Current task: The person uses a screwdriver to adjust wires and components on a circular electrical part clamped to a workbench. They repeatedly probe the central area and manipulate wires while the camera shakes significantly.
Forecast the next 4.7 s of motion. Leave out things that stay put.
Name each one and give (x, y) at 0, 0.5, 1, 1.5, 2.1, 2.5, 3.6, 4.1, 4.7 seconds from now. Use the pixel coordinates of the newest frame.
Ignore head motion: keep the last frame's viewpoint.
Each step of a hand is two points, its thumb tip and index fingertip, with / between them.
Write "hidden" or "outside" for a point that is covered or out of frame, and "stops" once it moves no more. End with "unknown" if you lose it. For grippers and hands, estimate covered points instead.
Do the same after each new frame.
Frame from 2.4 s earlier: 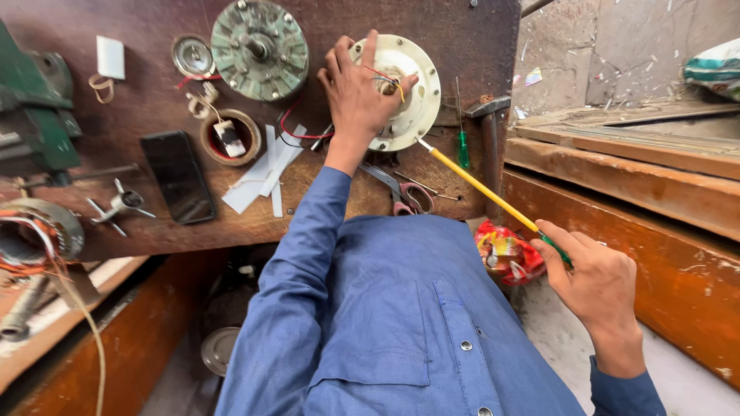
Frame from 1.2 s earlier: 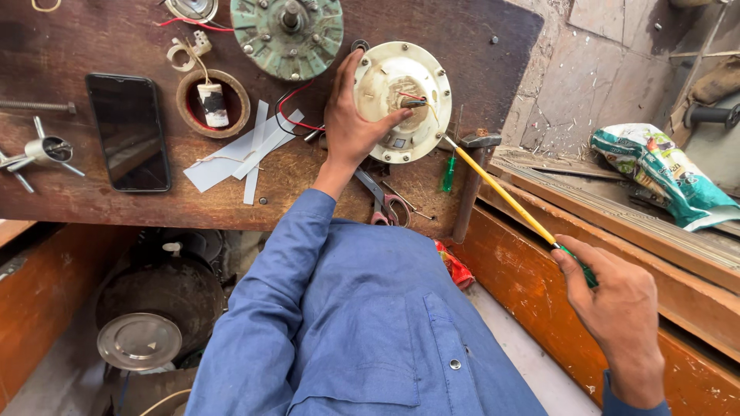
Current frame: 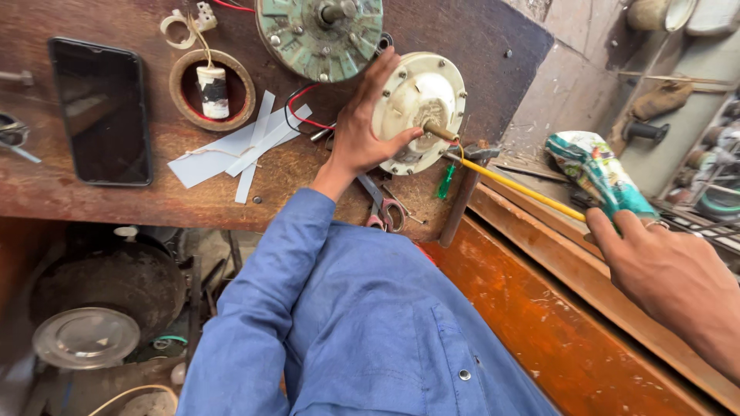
cream round fan motor: (417, 113) (411, 92) (407, 106) (411, 110) (410, 112) (410, 110) (416, 109) (415, 110) (403, 110)
long yellow screwdriver with green handle: (543, 200) (520, 219) (523, 218) (517, 241) (535, 214) (533, 231) (522, 249) (537, 226) (520, 209)
left hand: (420, 134)/(396, 59) (411, 124)/(403, 69) (410, 129)/(400, 72) (411, 134)/(399, 78) (411, 141)/(399, 84) (411, 137)/(404, 90) (413, 139)/(405, 103) (415, 137)/(408, 99) (400, 129)/(394, 91)
right hand: (614, 256)/(598, 211) (570, 255)/(566, 259) (574, 271)/(585, 256) (552, 276)/(547, 276) (587, 261)/(600, 230) (588, 270)/(604, 268) (566, 266)/(583, 245) (553, 276)/(545, 286) (574, 272)/(592, 255)

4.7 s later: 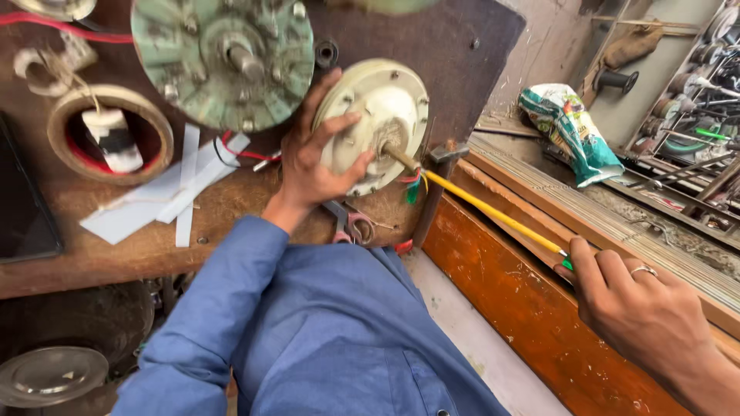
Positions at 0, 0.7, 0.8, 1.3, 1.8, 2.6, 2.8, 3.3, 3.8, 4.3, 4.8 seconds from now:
cream round fan motor: (372, 127) (364, 128) (367, 122) (374, 128) (371, 128) (382, 147) (382, 140) (383, 138) (393, 128) (381, 151) (375, 139)
long yellow screwdriver with green handle: (504, 220) (486, 235) (477, 219) (418, 182) (468, 227) (487, 231) (491, 235) (493, 233) (493, 259) (504, 233) (490, 242)
left hand: (370, 146)/(359, 106) (358, 155)/(347, 115) (353, 146)/(343, 101) (358, 144)/(355, 102) (347, 152)/(343, 119) (366, 159)/(360, 123) (366, 161)/(359, 126) (378, 166)/(366, 124) (374, 163)/(367, 125) (367, 173)/(360, 140) (371, 160)/(367, 122)
right hand: (558, 292)/(577, 273) (541, 312)/(544, 283) (529, 277)/(532, 247) (470, 224)/(478, 196) (523, 309)/(521, 267) (546, 297)/(545, 257) (548, 302)/(554, 264) (551, 297)/(571, 290) (530, 291)/(527, 310) (563, 292)/(591, 289) (545, 288)/(550, 297)

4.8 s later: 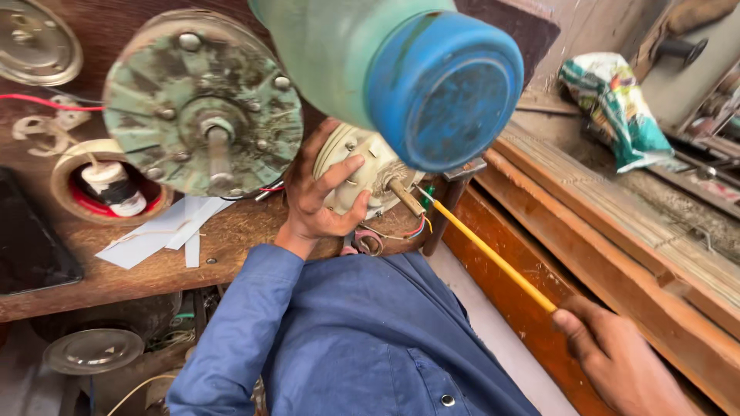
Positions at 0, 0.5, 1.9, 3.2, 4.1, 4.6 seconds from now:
cream round fan motor: (370, 171) (375, 185) (369, 204) (361, 193) (369, 196) (373, 198)
long yellow screwdriver with green handle: (499, 261) (495, 280) (510, 287) (506, 301) (507, 261) (523, 267)
left hand: (368, 189)/(360, 157) (361, 208)/(353, 182) (357, 213)/(347, 193) (360, 206)/(354, 178) (358, 212)/(347, 187) (361, 211)/(350, 188)
right hand: (556, 313)/(562, 321) (531, 341)/(535, 321) (551, 349)/(570, 326) (532, 337)/(545, 365) (551, 311)/(567, 303) (583, 319)/(584, 293)

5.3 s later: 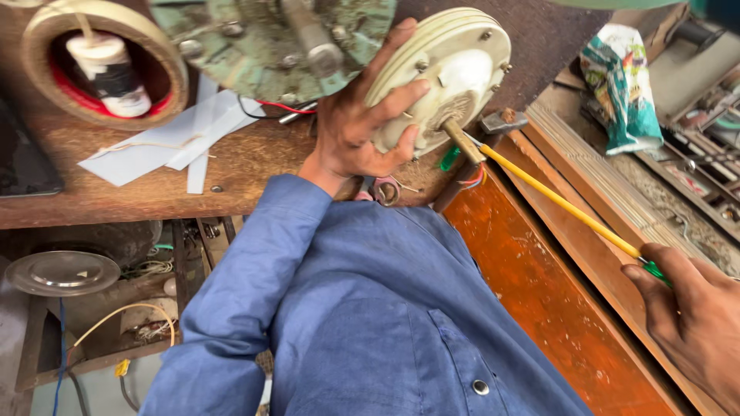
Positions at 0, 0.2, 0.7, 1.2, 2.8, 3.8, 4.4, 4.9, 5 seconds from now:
cream round fan motor: (439, 86) (442, 73) (440, 95) (440, 105) (424, 104) (440, 120) (427, 101) (427, 118) (425, 115)
long yellow screwdriver with green handle: (569, 208) (570, 206) (543, 221) (529, 236) (494, 227) (522, 228) (534, 250) (546, 238) (546, 226)
left hand: (412, 124)/(427, 85) (414, 118)/(428, 77) (411, 118)/(422, 74) (409, 101)/(397, 59) (411, 106)/(348, 55) (420, 100)/(373, 66) (401, 88)/(361, 38) (400, 107)/(362, 62) (398, 95)/(364, 55)
right hand: (631, 268)/(644, 255) (635, 256)/(643, 246) (596, 279)/(602, 276) (546, 296)/(542, 289) (513, 280)/(518, 268) (562, 299)/(570, 298) (569, 309)/(594, 310) (608, 302)/(620, 308) (605, 303)/(620, 307)

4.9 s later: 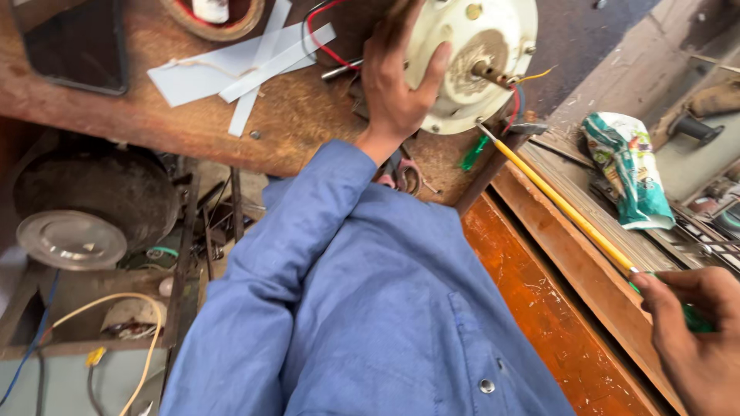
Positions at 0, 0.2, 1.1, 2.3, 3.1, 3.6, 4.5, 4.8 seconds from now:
cream round fan motor: (471, 60) (468, 65) (471, 65) (474, 61) (488, 73) (492, 76) (482, 60) (486, 51)
long yellow screwdriver with green handle: (573, 216) (573, 207) (573, 221) (570, 232) (567, 227) (548, 240) (566, 213) (563, 227)
left hand: (447, 48)/outside (446, 43)/(423, 1) (447, 48)/(425, 6) (445, 57)/(427, 6) (443, 68)/(448, 24) (447, 86)/(460, 48) (433, 65)/(433, 25) (435, 69)/(434, 28)
right hand: (643, 277)/(656, 290) (639, 284)/(655, 293) (628, 278)/(646, 285) (610, 292)/(623, 299) (611, 289)/(626, 269) (585, 286)/(568, 293) (620, 271)/(624, 280) (623, 290)/(615, 302)

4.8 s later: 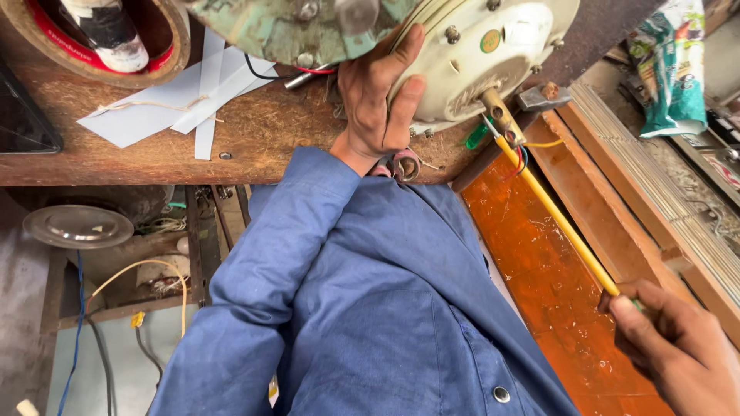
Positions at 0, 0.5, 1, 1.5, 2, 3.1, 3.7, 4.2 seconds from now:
cream round fan motor: (480, 58) (475, 76) (467, 79) (475, 51) (480, 48) (482, 53) (470, 84) (462, 77)
long yellow screwdriver with green handle: (567, 226) (542, 245) (581, 212) (564, 226) (548, 249) (505, 252) (511, 265) (532, 267)
left hand: (417, 79)/(411, 32) (411, 70)/(407, 31) (407, 63)/(404, 29) (400, 71)/(405, 26) (402, 75)/(411, 28) (399, 71)/(401, 20) (417, 81)/(382, 15) (419, 73)/(374, 15)
right hand: (621, 303)/(612, 309) (556, 319)/(559, 305) (624, 295)/(646, 290) (625, 290)/(614, 292) (591, 291)/(570, 306) (531, 299)/(501, 309) (522, 329)/(531, 308) (536, 325)/(553, 310)

